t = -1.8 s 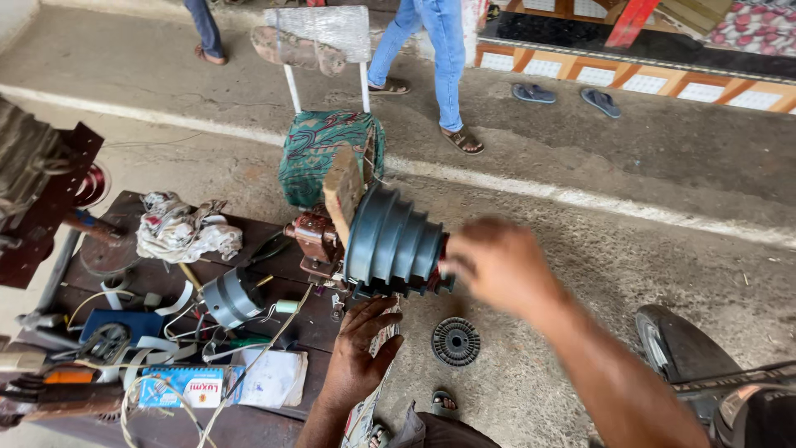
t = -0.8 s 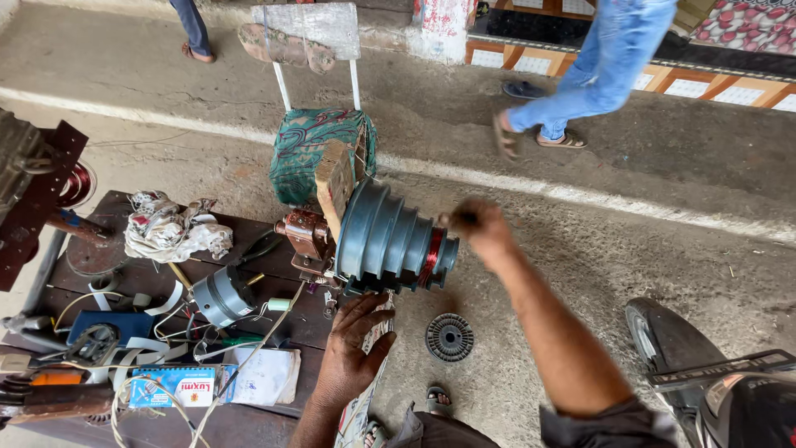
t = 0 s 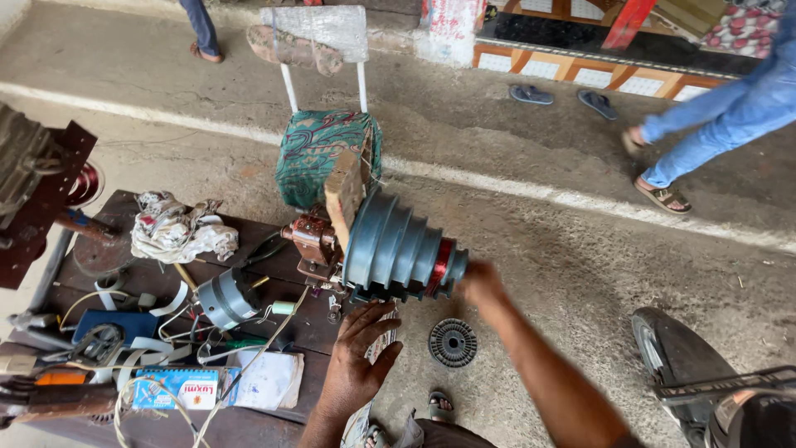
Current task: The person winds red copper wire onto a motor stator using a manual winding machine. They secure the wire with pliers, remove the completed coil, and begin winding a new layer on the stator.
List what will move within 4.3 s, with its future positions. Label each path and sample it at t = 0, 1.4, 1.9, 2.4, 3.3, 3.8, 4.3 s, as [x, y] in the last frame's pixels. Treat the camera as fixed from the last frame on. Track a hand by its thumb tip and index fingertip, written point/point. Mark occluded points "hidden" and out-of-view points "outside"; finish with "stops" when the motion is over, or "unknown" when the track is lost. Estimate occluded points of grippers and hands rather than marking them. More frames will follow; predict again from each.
right hand: [444, 268]/[448, 275] [441, 275]/[438, 280] [452, 230]/[461, 230] [415, 349]/[429, 353] [455, 228]/[467, 228] [414, 347]/[422, 353] [438, 282]/[437, 288]

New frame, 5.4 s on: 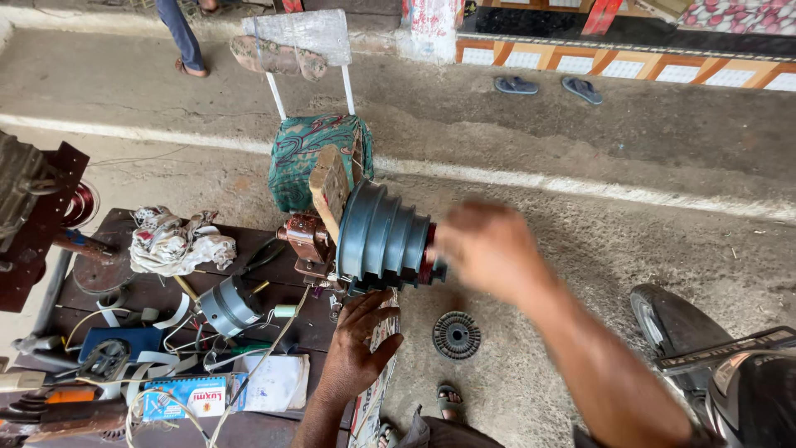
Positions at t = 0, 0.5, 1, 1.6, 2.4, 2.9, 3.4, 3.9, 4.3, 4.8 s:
right hand: [433, 252]/[442, 250] [408, 311]/[419, 325] [443, 244]/[440, 247] [441, 206]/[445, 209] [445, 229]/[445, 231] [430, 282]/[440, 280] [426, 295]/[425, 309] [442, 209]/[449, 212] [410, 331]/[424, 339] [432, 238]/[451, 230]

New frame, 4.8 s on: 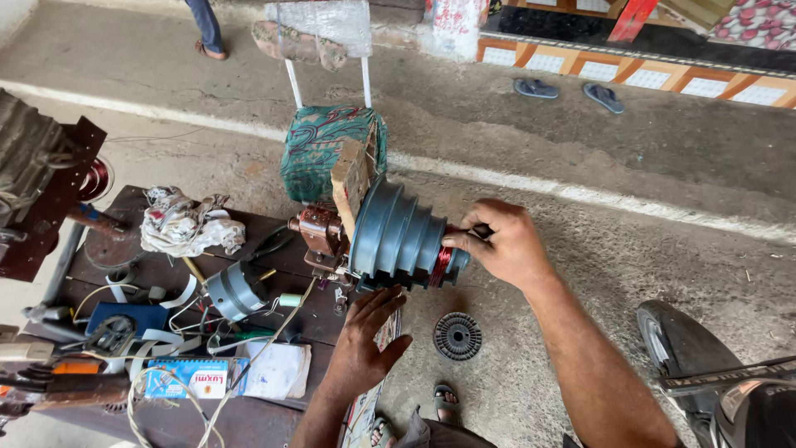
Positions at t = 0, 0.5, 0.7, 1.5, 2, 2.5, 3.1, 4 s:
left hand: [407, 337]/[402, 295] [437, 279]/[445, 277] [437, 278]/[444, 273] [439, 276]/[442, 280] [439, 278]/[442, 282] [439, 278]/[443, 283] [432, 281]/[443, 282] [431, 291]/[438, 288]
right hand: [446, 240]/[466, 234] [424, 395]/[457, 394] [473, 368]/[493, 370] [478, 269]/[485, 257] [453, 238]/[439, 231] [454, 208]/[446, 221] [431, 304]/[434, 313] [423, 253]/[435, 243]

